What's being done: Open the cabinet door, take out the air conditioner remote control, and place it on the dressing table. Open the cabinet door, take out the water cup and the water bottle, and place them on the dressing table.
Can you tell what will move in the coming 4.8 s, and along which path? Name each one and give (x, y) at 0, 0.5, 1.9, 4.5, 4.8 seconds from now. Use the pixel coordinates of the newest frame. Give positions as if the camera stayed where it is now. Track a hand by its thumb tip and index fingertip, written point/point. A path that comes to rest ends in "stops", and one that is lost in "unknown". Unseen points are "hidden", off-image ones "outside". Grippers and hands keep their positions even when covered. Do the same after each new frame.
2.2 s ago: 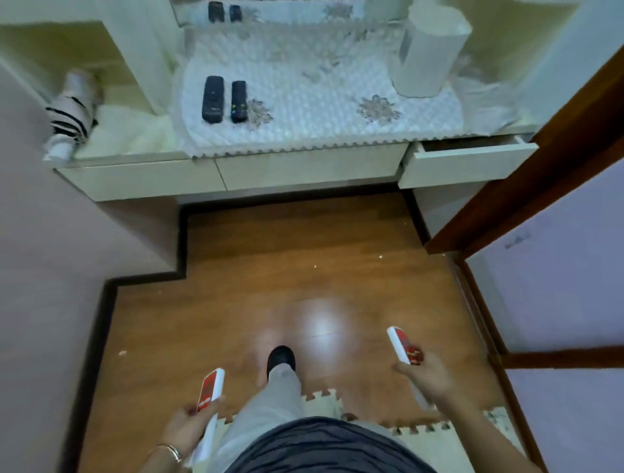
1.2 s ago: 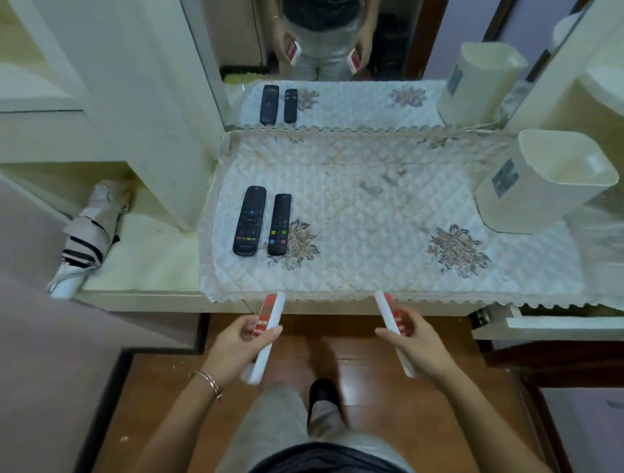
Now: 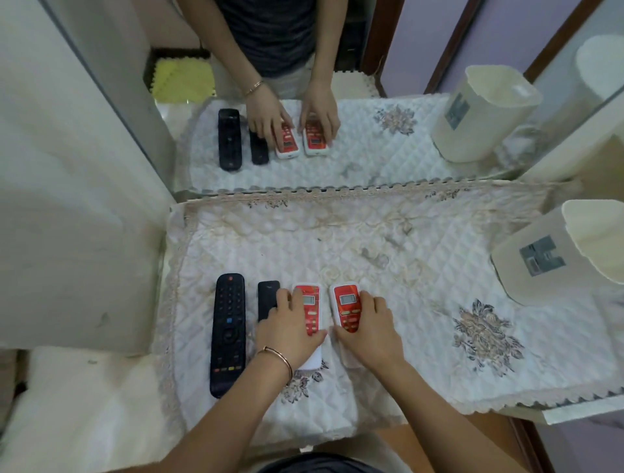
red and white air conditioner remote: (308, 326) (301, 317) (272, 316) hidden hidden
red and white air conditioner remote: (348, 323) (340, 315) (309, 313) hidden hidden
left hand: (326, 326)/(297, 286) (320, 317)/(287, 289) (318, 328)/(320, 313) outside unknown
right hand: (333, 321)/(359, 289) (324, 312)/(347, 278) (357, 332)/(358, 319) unknown

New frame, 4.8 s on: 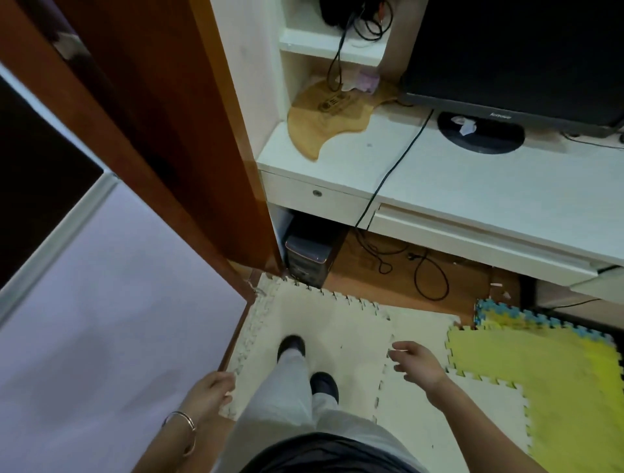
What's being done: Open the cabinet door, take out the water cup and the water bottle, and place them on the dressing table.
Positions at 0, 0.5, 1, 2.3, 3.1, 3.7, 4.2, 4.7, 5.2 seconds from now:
blue cartoon water cup: hidden hidden hidden hidden hidden hidden hidden outside (439, 208)
clear plastic water bottle: hidden hidden hidden hidden hidden hidden hidden outside (528, 388)
left hand: (233, 381)/(237, 383) (232, 285)/(233, 288) (260, 237)/(266, 238) unknown
right hand: (389, 353)/(390, 349) (377, 311)/(379, 309) (382, 238)/(382, 239) unknown

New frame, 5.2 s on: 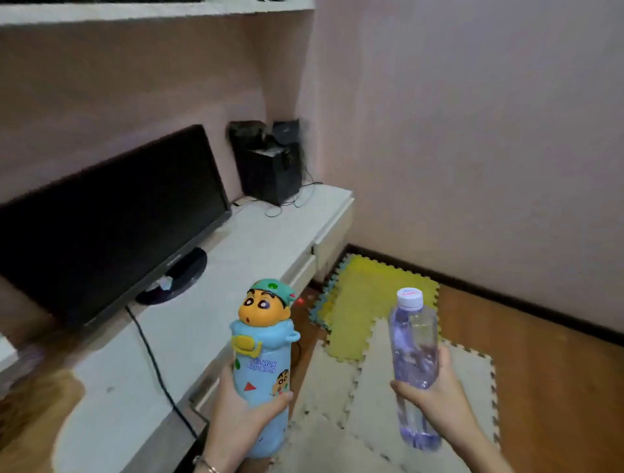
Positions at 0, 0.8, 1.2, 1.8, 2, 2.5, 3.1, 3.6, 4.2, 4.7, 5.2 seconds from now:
blue cartoon water cup: (262, 371) (567, 395) outside outside outside outside hidden hidden hidden hidden hidden
clear plastic water bottle: (415, 371) outside outside outside outside hidden hidden hidden hidden hidden hidden
left hand: (295, 400)/(260, 358) (593, 444)/(549, 393) outside outside outside outside unknown
right hand: (392, 388)/(412, 354) outside outside outside outside unknown

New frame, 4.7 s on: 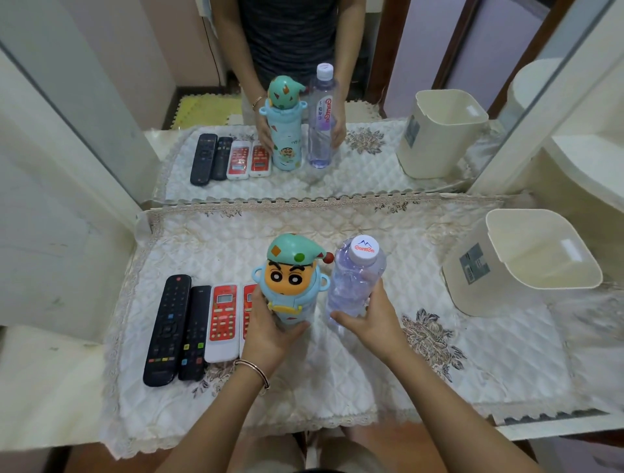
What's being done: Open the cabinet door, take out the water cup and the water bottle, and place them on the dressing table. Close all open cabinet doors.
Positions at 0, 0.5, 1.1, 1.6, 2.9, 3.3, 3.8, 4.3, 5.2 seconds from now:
blue cartoon water cup: (291, 287) (281, 277) hidden hidden hidden hidden hidden hidden hidden
clear plastic water bottle: (354, 281) (340, 269) hidden hidden hidden hidden hidden hidden hidden
left hand: (312, 322)/(280, 283) (286, 398)/(296, 399) outside outside unknown
right hand: (331, 313)/(353, 269) (369, 417)/(387, 400) outside outside unknown

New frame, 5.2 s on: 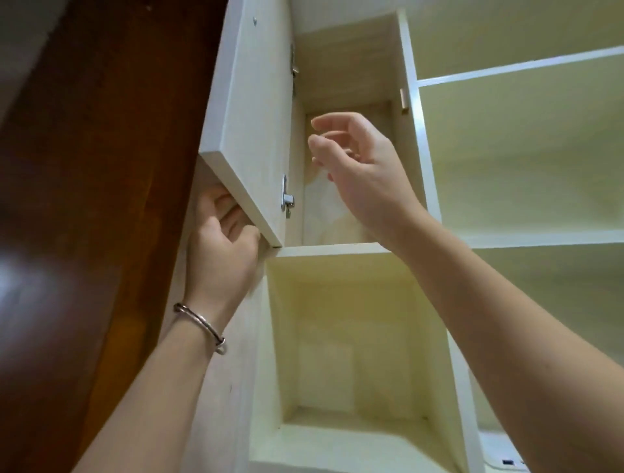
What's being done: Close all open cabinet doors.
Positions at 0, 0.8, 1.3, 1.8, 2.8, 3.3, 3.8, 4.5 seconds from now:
white cabinet door with metal handle: (253, 102) (340, 128) (348, 139) (349, 129) stops
left hand: (248, 224)/(241, 180) (366, 215)/(344, 189) (369, 223)/(349, 194) (350, 243)/(340, 230) unknown
right hand: (310, 136)/(305, 124) (409, 163)/(422, 145) (418, 190)/(430, 187) (424, 213)/(434, 192) unknown

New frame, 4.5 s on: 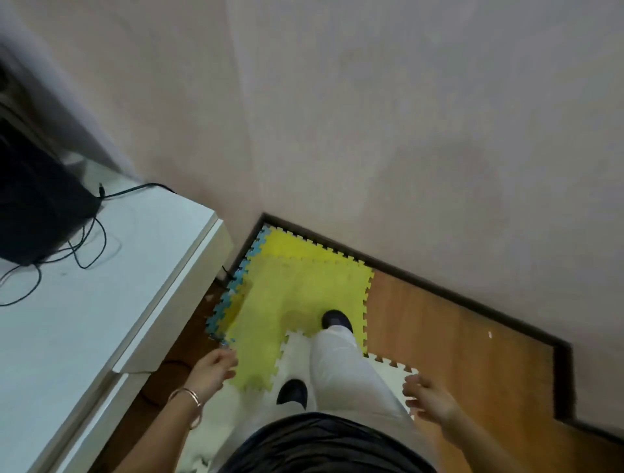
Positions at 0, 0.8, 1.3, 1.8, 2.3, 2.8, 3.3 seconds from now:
left hand: (235, 357)/(239, 359) (240, 345)/(246, 347) (197, 330)/(211, 329) unknown
right hand: (405, 387)/(403, 386) (329, 200)/(332, 195) (283, 208)/(282, 210) unknown

